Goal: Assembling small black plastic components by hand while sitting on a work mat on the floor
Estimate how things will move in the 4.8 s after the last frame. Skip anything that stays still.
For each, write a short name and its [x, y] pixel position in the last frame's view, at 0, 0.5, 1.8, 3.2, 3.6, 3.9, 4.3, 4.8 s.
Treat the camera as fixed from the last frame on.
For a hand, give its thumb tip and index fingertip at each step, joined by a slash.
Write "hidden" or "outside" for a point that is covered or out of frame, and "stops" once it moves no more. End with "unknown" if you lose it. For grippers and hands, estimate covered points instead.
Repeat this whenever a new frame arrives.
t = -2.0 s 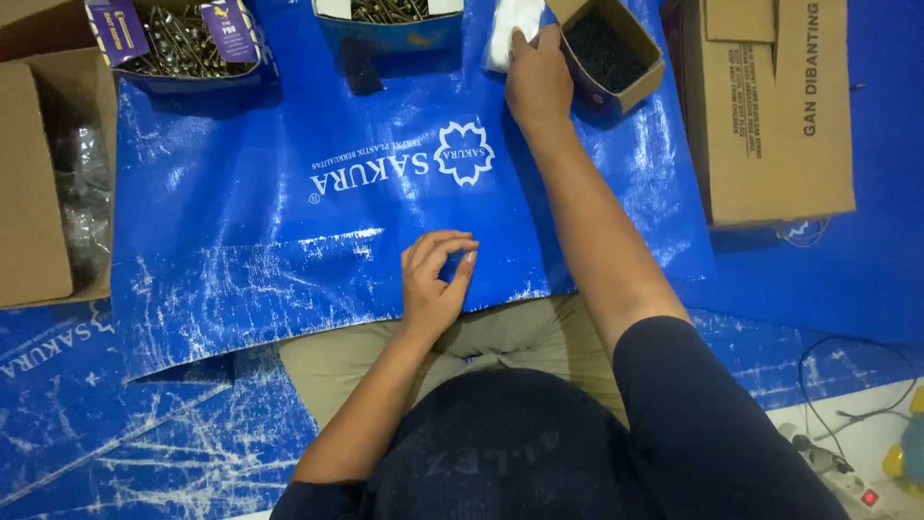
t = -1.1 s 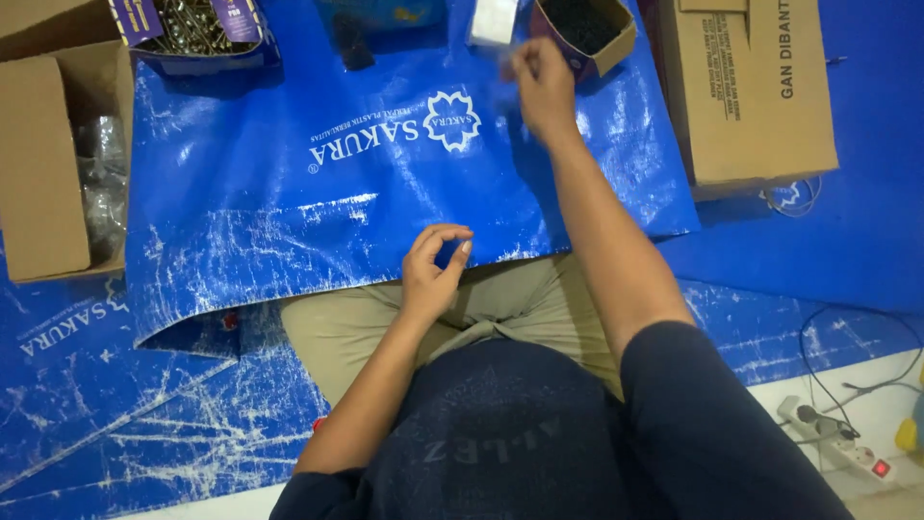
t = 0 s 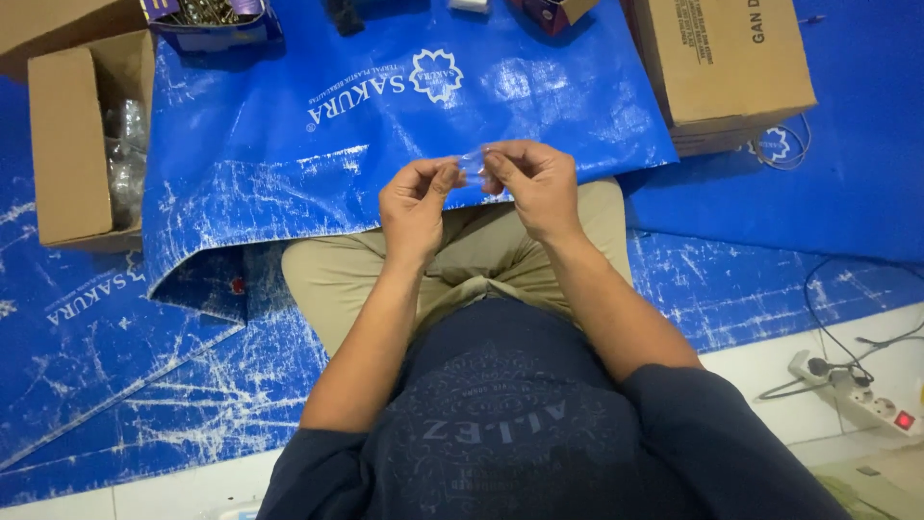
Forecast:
small clear plastic bag: [472, 169] [473, 179] [467, 199] hidden [443, 190] [441, 185] [444, 175] [442, 173]
left hand: [456, 167]/[454, 166] [459, 174]/[455, 171] [473, 208]/[478, 189] [472, 212]/[472, 202] [469, 193]/[457, 169] [465, 183]/[456, 168] [458, 180]/[453, 165] [468, 168]/[458, 159]
right hand: [486, 154]/[486, 155] [485, 162]/[483, 167] [465, 199]/[464, 191] [447, 227]/[465, 212] [448, 193]/[461, 190] [439, 190]/[458, 193] [437, 173]/[429, 135] [539, 37]/[523, 21]

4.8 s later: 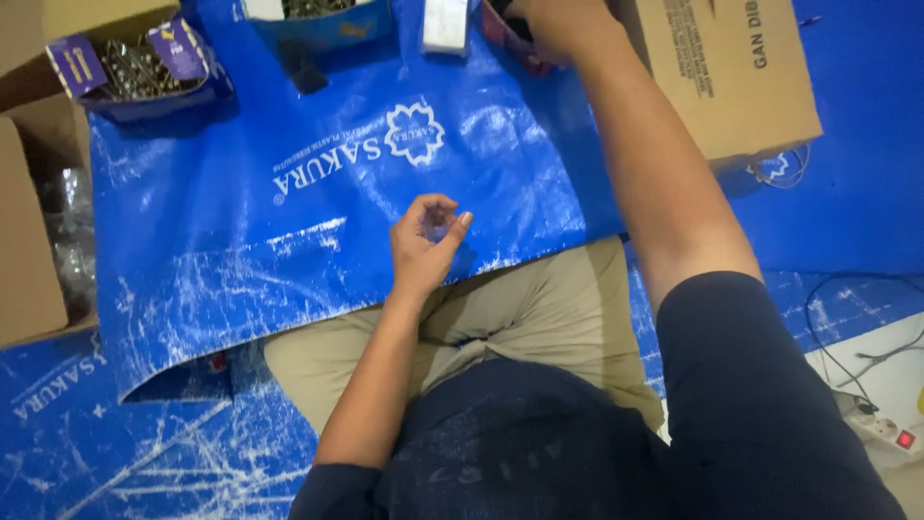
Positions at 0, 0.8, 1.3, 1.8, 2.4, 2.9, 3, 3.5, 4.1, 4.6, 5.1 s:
small clear plastic bag: [436, 227] [441, 226] [437, 225] [438, 225] [440, 226] [439, 229] [437, 228] [435, 233] [446, 247] stops
handful of small black screws: hidden hidden hidden hidden hidden hidden hidden [534, 26] [487, 161] [497, 167] [497, 167]
left hand: [465, 219]/[453, 210] [469, 220]/[460, 211] [467, 219]/[458, 210] [467, 220]/[458, 211] [468, 223]/[460, 215] [466, 223]/[458, 216] [465, 224]/[457, 216] [464, 227]/[456, 219] [474, 242]/[466, 235] stops
right hand: [535, 44]/[515, 25] [544, 45]/[509, 25] [550, 48]/[511, 25] [546, 38]/[515, 23] [537, 44]/[522, 35] [543, 48]/[517, 34] [545, 46]/[521, 36] [533, 34]/[528, 15] [493, 152]/[480, 137] [501, 181]/[496, 165] [485, 216]/[475, 191]

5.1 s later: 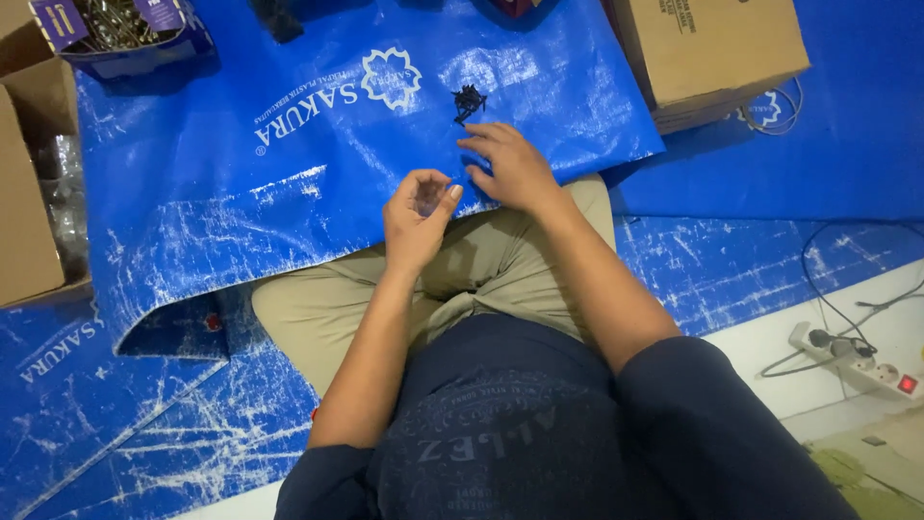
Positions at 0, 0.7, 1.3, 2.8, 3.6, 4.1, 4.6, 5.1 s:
small clear plastic bag: [426, 199] [466, 216] [461, 222] [442, 180] [434, 138] [459, 69] [470, 81] [471, 102]
left hand: [459, 188]/[447, 184] [454, 212]/[439, 196] [455, 211]/[446, 208] [452, 175]/[428, 192] [455, 143]/[420, 148] [469, 96]/[454, 71] [458, 82]/[437, 69] [463, 94]/[453, 96]
right hand: [472, 170]/[461, 145] [455, 234]/[454, 171] [461, 236]/[454, 194] [421, 439]/[403, 439] [459, 192]/[502, 125] [433, 100]/[432, 31] [439, 115]/[436, 68] [437, 139]/[432, 101]

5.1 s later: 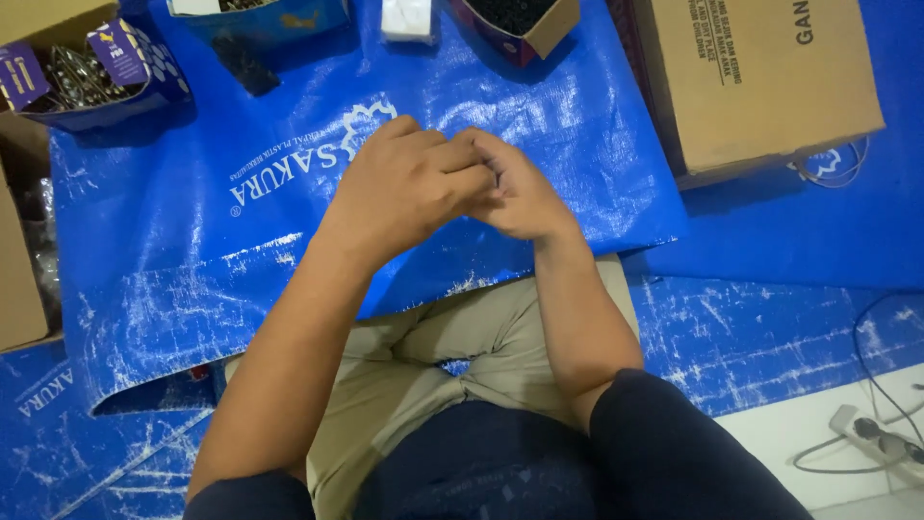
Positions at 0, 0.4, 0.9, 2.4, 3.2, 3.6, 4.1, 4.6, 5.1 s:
small clear plastic bag: [492, 176] [493, 164] [515, 153] [493, 150] [489, 149] [495, 153] [498, 165] stops
left hand: [483, 174]/[471, 179] [485, 178]/[469, 177] [449, 168]/[454, 135] [487, 123]/[496, 103] [474, 125]/[491, 105] [492, 132]/[495, 98] [489, 154]/[489, 155] [507, 164]/[486, 165] [470, 145]/[483, 140]
right hand: [453, 207]/[449, 168] [452, 183]/[454, 155] [483, 146]/[501, 124] [447, 167]/[478, 99] [450, 170]/[471, 100] [450, 168]/[479, 96] [466, 178]/[465, 123] [469, 176]/[466, 146] [459, 173]/[457, 119]

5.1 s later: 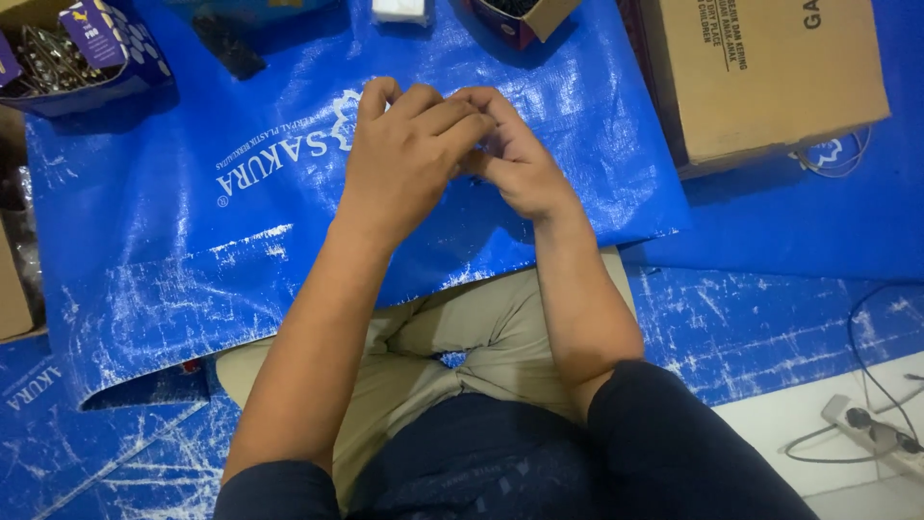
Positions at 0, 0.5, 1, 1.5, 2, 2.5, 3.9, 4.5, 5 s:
small clear plastic bag: [491, 144] [497, 137] [507, 136] [516, 136] [505, 127] [499, 129] stops
pinch of small black screws: hidden hidden hidden hidden hidden [437, 80] [505, 97] [508, 102] [492, 133]
left hand: [464, 127]/[477, 121] [497, 154]/[482, 149] [492, 154]/[488, 147] [449, 124]/[454, 99] [457, 155]/[449, 137] [442, 92]/[435, 80] [493, 106]/[501, 91] [498, 108]/[507, 95] [506, 153]/[497, 101]
right hand: [453, 157]/[450, 98] [468, 150]/[459, 115] [461, 152]/[464, 102] [477, 129]/[506, 104] [467, 130]/[487, 98] [463, 136]/[479, 110] [451, 142]/[465, 105] [454, 142]/[467, 112] [456, 153]/[465, 110]

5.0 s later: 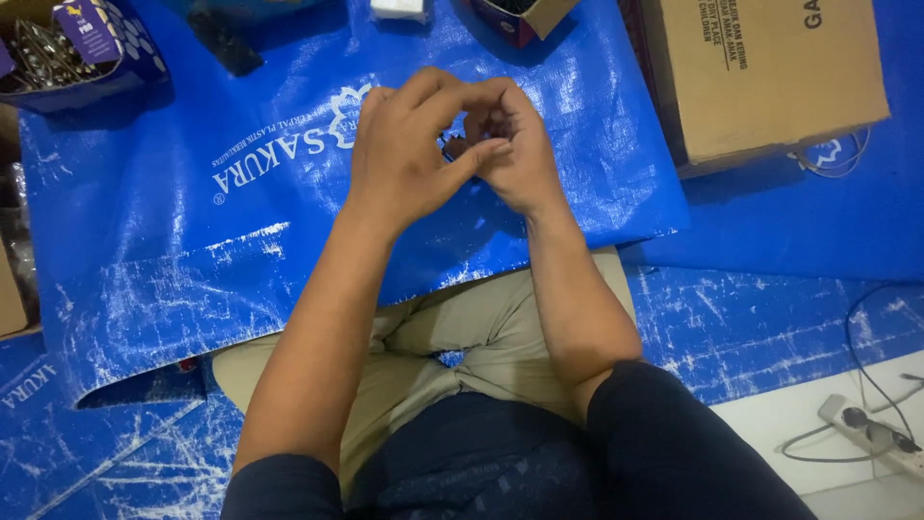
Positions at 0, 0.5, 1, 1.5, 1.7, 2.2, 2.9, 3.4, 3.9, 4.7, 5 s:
small clear plastic bag: [492, 129] [472, 157] [432, 234] [432, 264] [421, 300] [417, 313] [451, 318] [428, 283] [411, 308] [412, 298] [414, 300]
pinch of small black screws: [489, 128] [475, 156] [440, 249] [438, 276] [419, 306] [410, 317] hidden hidden hidden hidden hidden
pinch of small black screws: hidden hidden hidden hidden hidden hidden hidden hidden hidden [486, 76] [401, 262]
left hand: [504, 149]/[495, 96] [473, 184]/[407, 96] [431, 263]/[419, 253] [443, 285]/[436, 275] [444, 288]/[437, 284] [431, 289]/[435, 283] [478, 311]/[474, 297] [453, 287]/[445, 269] [454, 313]/[441, 289] [448, 301]/[441, 274] [451, 304]/[447, 274]
right hand: [454, 149]/[462, 105] [445, 177]/[459, 130] [459, 256]/[462, 236] [447, 305]/[443, 274] [419, 314]/[425, 318] [401, 343]/[433, 340] [438, 331]/[447, 328] [502, 159]/[484, 136] [511, 87]/[472, 74] [490, 79]/[495, 67] [415, 259]/[416, 259]

